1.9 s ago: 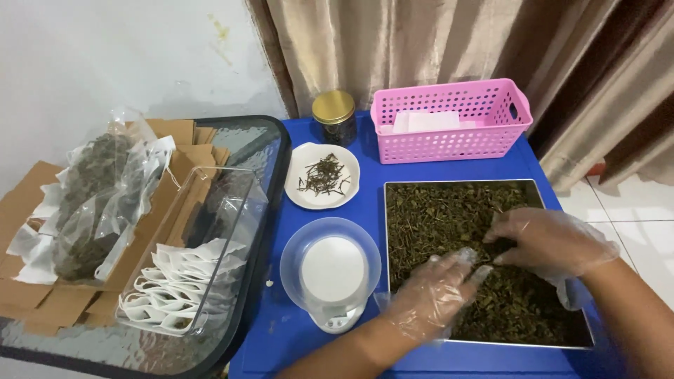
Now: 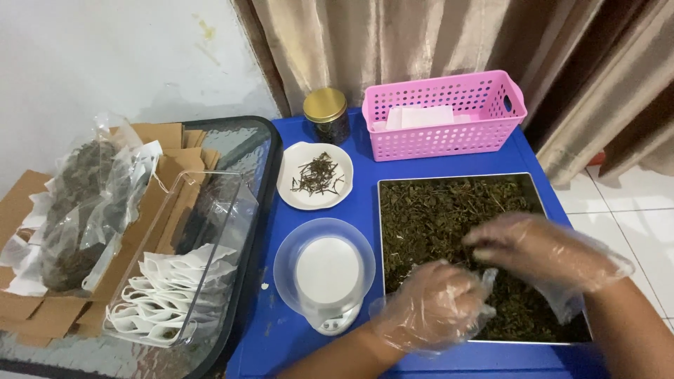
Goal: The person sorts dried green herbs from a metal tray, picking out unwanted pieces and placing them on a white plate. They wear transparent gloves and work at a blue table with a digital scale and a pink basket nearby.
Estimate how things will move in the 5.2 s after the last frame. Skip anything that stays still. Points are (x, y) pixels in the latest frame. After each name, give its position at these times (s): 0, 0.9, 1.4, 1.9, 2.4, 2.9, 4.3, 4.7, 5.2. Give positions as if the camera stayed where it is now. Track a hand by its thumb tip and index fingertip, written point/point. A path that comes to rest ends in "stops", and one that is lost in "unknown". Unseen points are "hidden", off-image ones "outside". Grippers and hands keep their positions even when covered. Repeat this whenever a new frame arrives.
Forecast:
bunch of dried herb stems: hidden hidden hidden hidden (450, 225) (434, 233) (453, 243) (445, 242) (468, 223)
left hand: (490, 305)/(485, 289) (453, 293)/(440, 292) (458, 294)/(445, 296) (458, 300)/(450, 297) (461, 269)/(444, 231) (438, 251)/(425, 218) (433, 258)/(444, 242) (440, 249)/(440, 239) (475, 280)/(464, 258)
right hand: (477, 254)/(466, 241) (445, 243)/(447, 204) (446, 234)/(431, 199) (457, 243)/(427, 210) (453, 237)/(438, 218) (439, 232)/(428, 215) (440, 262)/(429, 236) (448, 248)/(439, 237) (464, 272)/(451, 221)

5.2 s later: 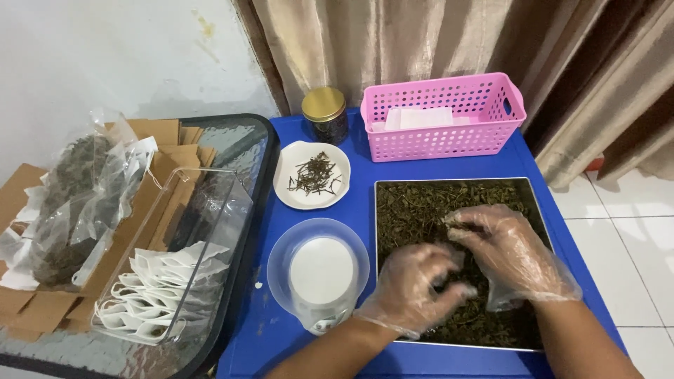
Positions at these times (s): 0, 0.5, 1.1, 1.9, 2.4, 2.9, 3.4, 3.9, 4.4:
bunch of dried herb stems: (465, 226) (472, 197) (480, 209) (455, 213) (439, 219) (445, 224) (437, 228) (431, 234) (432, 230)
left hand: (470, 284)/(459, 262) (444, 285)/(447, 257) (440, 279)/(443, 281) (448, 286)/(448, 290) (447, 293)/(443, 293) (447, 284)/(448, 280) (441, 248)/(421, 219) (419, 242)/(421, 229) (422, 242)/(427, 228)
right hand: (460, 276)/(448, 224) (455, 205)/(454, 194) (467, 220)/(457, 212) (446, 222)/(442, 207) (465, 241)/(424, 216) (446, 239)/(432, 224) (439, 242)/(424, 217) (439, 255)/(413, 219) (446, 243)/(420, 218)

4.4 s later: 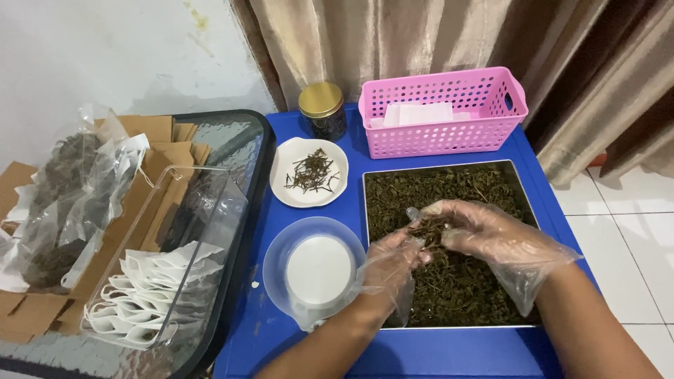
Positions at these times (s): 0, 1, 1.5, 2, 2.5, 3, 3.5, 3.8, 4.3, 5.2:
left hand: (421, 243)/(426, 228) (422, 243)/(422, 229) (439, 252)/(428, 224) (417, 238)/(418, 233) (435, 251)/(424, 223) (427, 249)/(423, 230) (423, 244)/(419, 227) (424, 242)/(421, 226) (429, 243)/(405, 212) (423, 243)/(421, 235)
right hand: (445, 245)/(419, 218) (441, 243)/(421, 220) (426, 254)/(407, 231) (429, 248)/(410, 224) (435, 231)/(429, 209) (439, 224)/(419, 211) (446, 206)/(423, 204) (438, 210)/(416, 208) (428, 240)/(415, 231) (441, 220)/(438, 221)

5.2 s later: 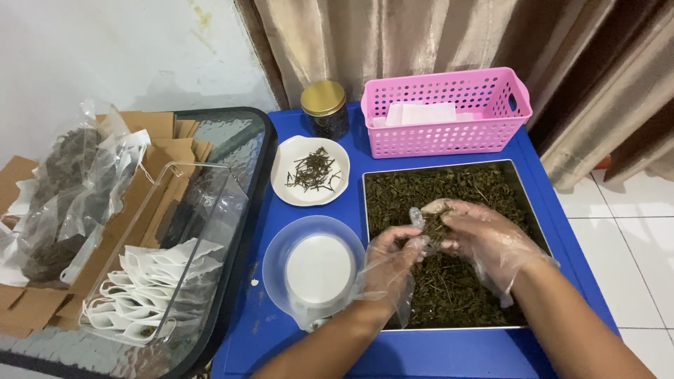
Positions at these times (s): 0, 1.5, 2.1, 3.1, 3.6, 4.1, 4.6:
left hand: (423, 243)/(422, 235) (419, 239)/(418, 229) (425, 241)/(421, 238) (422, 236)/(416, 219) (423, 240)/(420, 228) stops
right hand: (442, 220)/(439, 221) (443, 216)/(435, 204) (426, 238)/(418, 222) (436, 220)/(422, 213) (438, 217)/(422, 215) (444, 219)/(434, 211) (434, 236)/(417, 212)

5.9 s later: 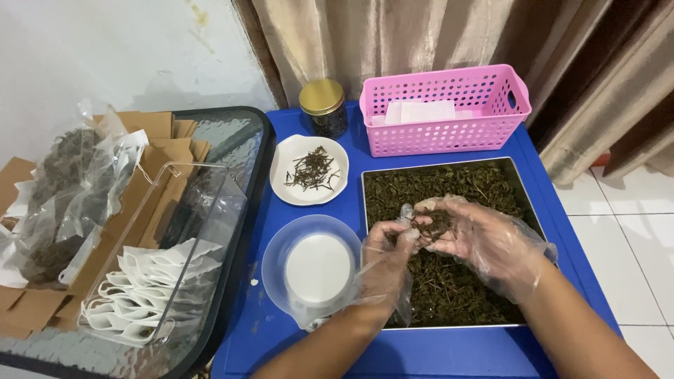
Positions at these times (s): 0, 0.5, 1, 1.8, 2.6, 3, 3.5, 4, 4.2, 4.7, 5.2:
bunch of dried herb stems: (433, 223) (433, 223) (433, 221) (433, 228) (454, 211) (457, 210) (449, 214) (462, 206) (473, 200) (441, 230) (467, 203)
left hand: (409, 230)/(401, 231) (413, 233)/(409, 233) (412, 230)/(411, 227) (425, 238)/(415, 235) (410, 232)/(413, 232) (409, 228)/(412, 225) (440, 254)/(439, 243) (418, 248)/(423, 239) (415, 248)/(421, 238) (412, 234)/(410, 229) (428, 245)/(435, 251)
right hand: (447, 205)/(424, 204) (425, 244)/(413, 216) (435, 240)/(416, 209) (417, 247)/(406, 217) (444, 224)/(435, 204) (447, 221)/(437, 203) (436, 227)/(431, 211) (450, 217)/(443, 201) (460, 213)/(454, 196) (425, 249)/(414, 240) (450, 219)/(443, 201)

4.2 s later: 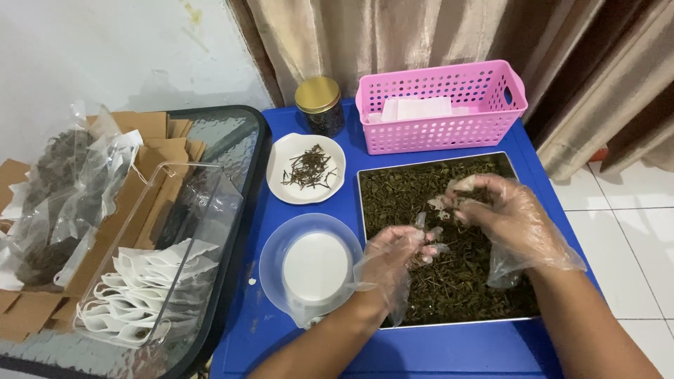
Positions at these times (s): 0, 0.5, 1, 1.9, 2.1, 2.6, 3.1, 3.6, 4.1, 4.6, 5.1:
bunch of dried herb stems: (471, 197) (439, 227) (464, 199) (308, 163) stops
clump of dried green herbs: hidden hidden hidden hidden hidden hidden hidden (411, 216) (445, 218) (436, 231) (430, 230)
left hand: (412, 245)/(418, 235) (409, 231)/(407, 226) (426, 242)/(432, 248) (452, 308)/(454, 284) (454, 313)/(463, 266) (443, 308)/(448, 285) (438, 315)/(453, 288) (457, 322)/(446, 295) (430, 251)/(427, 222) (430, 249)/(426, 216) (429, 239)/(434, 227)
right hand: (456, 210)/(450, 192) (422, 246)/(411, 237) (447, 216)/(440, 198) (292, 89)/(301, 106) (324, 113)/(321, 125) (470, 280)/(488, 260) (444, 229)/(431, 216) (406, 232)/(397, 214) (436, 232)/(424, 212) (433, 250)/(417, 208) (444, 223)/(421, 221)

